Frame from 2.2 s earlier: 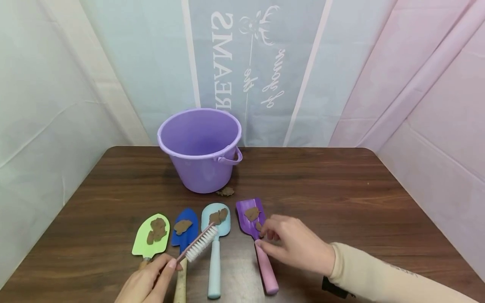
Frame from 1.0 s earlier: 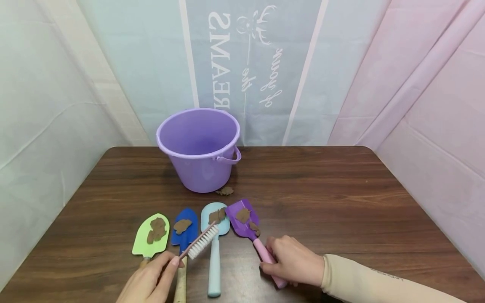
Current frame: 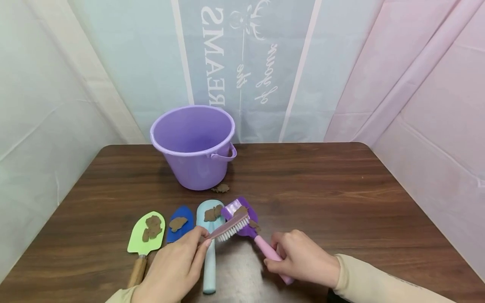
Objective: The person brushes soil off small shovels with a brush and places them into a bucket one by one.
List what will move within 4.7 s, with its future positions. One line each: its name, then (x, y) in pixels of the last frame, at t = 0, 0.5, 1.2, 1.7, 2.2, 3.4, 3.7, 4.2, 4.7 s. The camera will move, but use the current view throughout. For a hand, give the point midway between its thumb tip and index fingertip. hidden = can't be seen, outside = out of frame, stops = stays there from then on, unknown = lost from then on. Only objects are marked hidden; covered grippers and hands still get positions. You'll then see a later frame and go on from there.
pink scrub brush with white bristles: (226, 227) (237, 228) (232, 221) (217, 209) (232, 219) (215, 209) (221, 211) (243, 233) (222, 211)
purple shovel with pink handle: (255, 237) (256, 235) (259, 238) (261, 242) (266, 242) (266, 246) stops
left hand: (213, 245) (231, 238) (225, 230) (210, 218) (222, 229) (207, 219) (214, 224) (235, 244) (215, 221)
right hand: (274, 263) (276, 264) (281, 267) (282, 272) (285, 270) (285, 277) (286, 276) (287, 273) (289, 279)

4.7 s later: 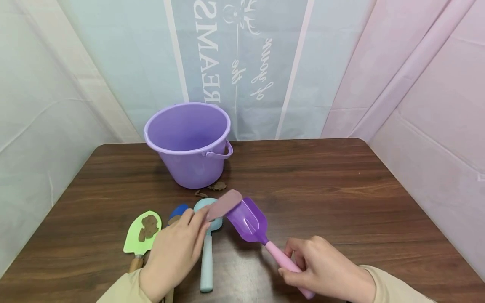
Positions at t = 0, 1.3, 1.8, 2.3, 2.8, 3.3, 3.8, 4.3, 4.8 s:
pink scrub brush with white bristles: (219, 208) (237, 245) (223, 233) (213, 211) (242, 246) (231, 240) (218, 209) (243, 246) (226, 234)
left hand: (211, 219) (235, 257) (222, 245) (206, 235) (238, 257) (230, 250) (212, 232) (238, 260) (226, 247)

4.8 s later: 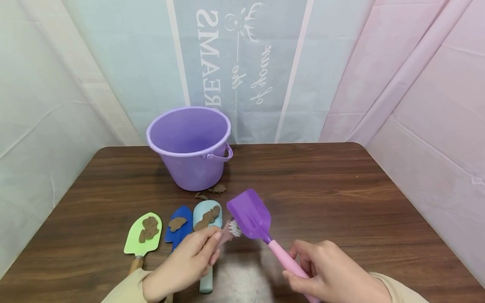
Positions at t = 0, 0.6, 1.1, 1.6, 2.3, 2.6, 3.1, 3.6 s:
pink scrub brush with white bristles: (227, 233) (214, 207) (215, 213) (208, 215) (202, 221) (200, 222) (196, 224) (192, 226)
purple shovel with pink handle: (271, 242) (271, 246) (272, 237) (268, 207) (247, 173) (235, 155) (216, 132) (198, 128)
left hand: (227, 246) (204, 230) (203, 231) (193, 235) (189, 240) (187, 242) (183, 245) (179, 245)
right hand: (294, 277) (294, 279) (296, 267) (291, 233) (271, 193) (259, 171) (232, 142) (211, 130)

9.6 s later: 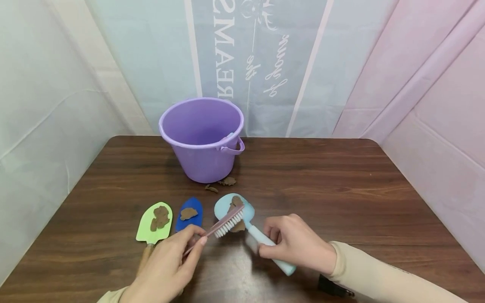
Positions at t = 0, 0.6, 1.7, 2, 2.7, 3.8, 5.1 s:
pink scrub brush with white bristles: (222, 224) (234, 222) (226, 215) (211, 205) (244, 226) (227, 211) (215, 208)
light blue shovel: (252, 230) (259, 228) (270, 231) (272, 234) (271, 233) (273, 237) (277, 237)
left hand: (210, 242) (223, 241) (212, 226) (199, 219) (232, 243) (216, 230) (205, 223)
right hand: (269, 249) (280, 248) (288, 251) (293, 255) (291, 255) (293, 260) (297, 260)

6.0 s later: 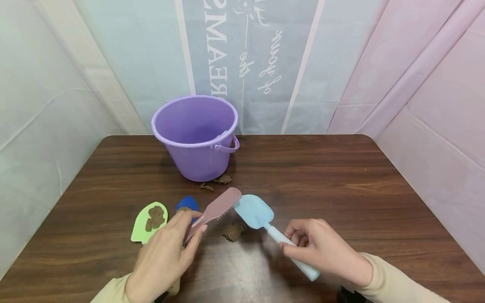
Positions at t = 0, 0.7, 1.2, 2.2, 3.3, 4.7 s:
pink scrub brush with white bristles: (216, 210) (218, 209) (225, 230) (214, 208) (236, 236) (237, 236)
left hand: (207, 226) (206, 225) (221, 242) (212, 223) (234, 247) (236, 247)
right hand: (291, 251) (291, 253) (291, 251) (291, 261) (293, 252) (294, 251)

